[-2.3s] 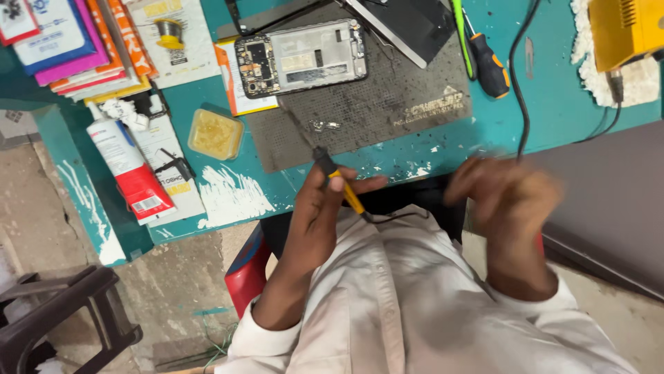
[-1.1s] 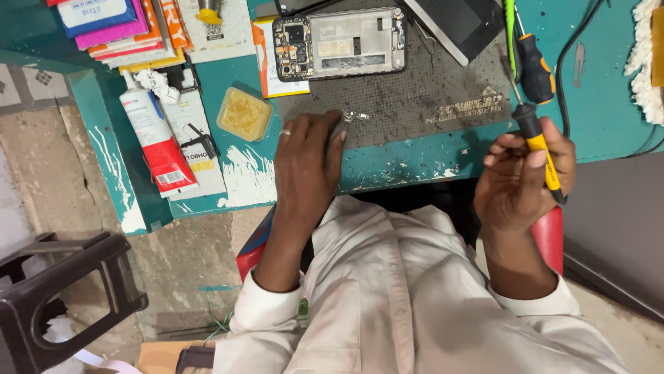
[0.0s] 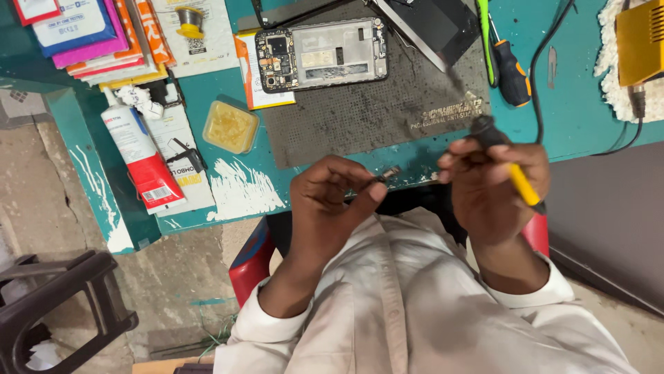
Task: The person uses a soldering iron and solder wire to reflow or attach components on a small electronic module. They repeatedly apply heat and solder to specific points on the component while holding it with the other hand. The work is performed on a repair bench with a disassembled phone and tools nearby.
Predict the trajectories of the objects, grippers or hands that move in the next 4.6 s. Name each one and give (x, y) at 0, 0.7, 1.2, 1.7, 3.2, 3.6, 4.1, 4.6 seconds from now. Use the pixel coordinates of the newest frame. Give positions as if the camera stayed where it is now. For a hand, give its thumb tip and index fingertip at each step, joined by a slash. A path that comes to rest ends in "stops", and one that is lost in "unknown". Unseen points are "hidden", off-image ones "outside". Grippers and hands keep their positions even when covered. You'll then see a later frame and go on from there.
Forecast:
yellow-handled soldering iron: (494, 142) (479, 158) (476, 154) (412, 181) (386, 161) (386, 159) (384, 158) (435, 145)
small circuit board module: (385, 177) (414, 207) (409, 199) (331, 139) (340, 122) (340, 121) (339, 120) (347, 125)
left hand: (380, 190)/(368, 179) (399, 229)/(399, 200) (392, 217)/(388, 195) (327, 156)/(321, 147) (335, 140)/(330, 132) (334, 139)/(329, 130) (334, 139)/(329, 129) (342, 137)/(335, 124)
right hand: (522, 170)/(503, 149) (445, 194)/(484, 173) (441, 191)/(480, 168) (409, 190)/(421, 171) (381, 162)/(393, 158) (380, 160)/(393, 155) (378, 158)/(392, 153) (440, 155)/(446, 139)

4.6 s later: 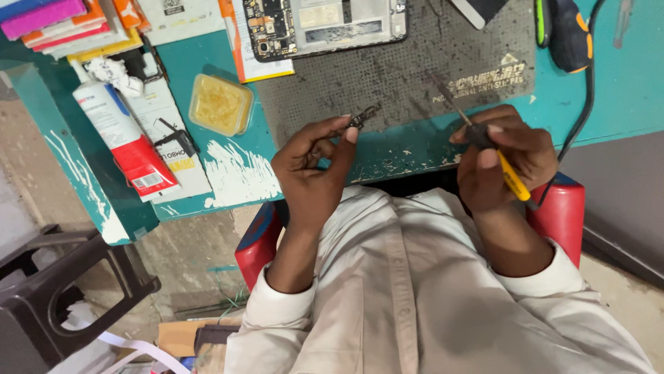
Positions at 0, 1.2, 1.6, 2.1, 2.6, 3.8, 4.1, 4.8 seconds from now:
yellow-handled soldering iron: (483, 140) (434, 109) (413, 100) (412, 104) (411, 102) (408, 102) (404, 105) (471, 171)
small circuit board module: (363, 115) (359, 55) (351, 51) (351, 52) (351, 50) (350, 51) (346, 57) (364, 98)
left hand: (356, 129)/(346, 112) (355, 78)/(340, 53) (346, 76)/(331, 51) (347, 73)/(331, 49) (345, 72)/(331, 50) (344, 72)/(330, 52) (342, 78)/(328, 58) (350, 101)/(346, 82)
right hand: (490, 155)/(499, 132) (423, 108)/(448, 106) (405, 97)/(430, 101) (403, 98)/(427, 103) (402, 97)/(426, 99) (400, 98)/(425, 100) (396, 104)/(419, 104) (458, 168)/(486, 167)

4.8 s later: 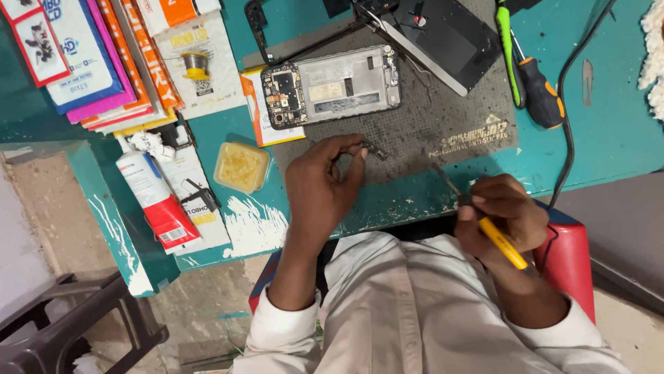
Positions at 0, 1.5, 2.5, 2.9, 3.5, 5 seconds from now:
yellow-handled soldering iron: (472, 208) (408, 198) (409, 200) stops
right hand: (460, 205)/(485, 203) (402, 195)/(416, 196) (403, 196)/(417, 198) (403, 196)/(417, 199) stops

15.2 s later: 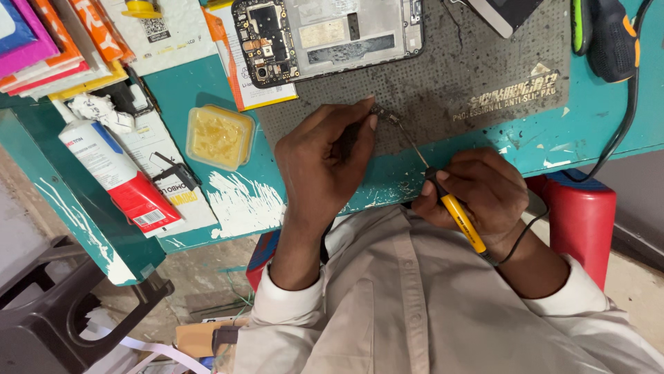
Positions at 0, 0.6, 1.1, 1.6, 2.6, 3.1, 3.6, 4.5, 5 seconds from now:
yellow-handled soldering iron: (437, 182) (529, 172) (559, 232) (573, 183) (552, 172) (445, 209) (338, 209) (344, 214) (356, 219)
small circuit board module: (386, 114) (381, 158) (435, 210) (419, 169) (395, 124) stops
left hand: (372, 120)/(369, 100) (368, 184)/(350, 156) (430, 268)/(409, 246) (418, 216)/(401, 211) (405, 166)/(396, 120) (456, 236)/(452, 228) (351, 231)/(370, 229) (356, 233)/(364, 243) (365, 239)/(379, 243)
right hand: (427, 175)/(446, 180) (497, 197)/(525, 163) (483, 244)/(556, 229) (503, 202)/(568, 175) (543, 204)/(552, 157) (434, 233)/(467, 208) (469, 326)/(470, 314) outside outside

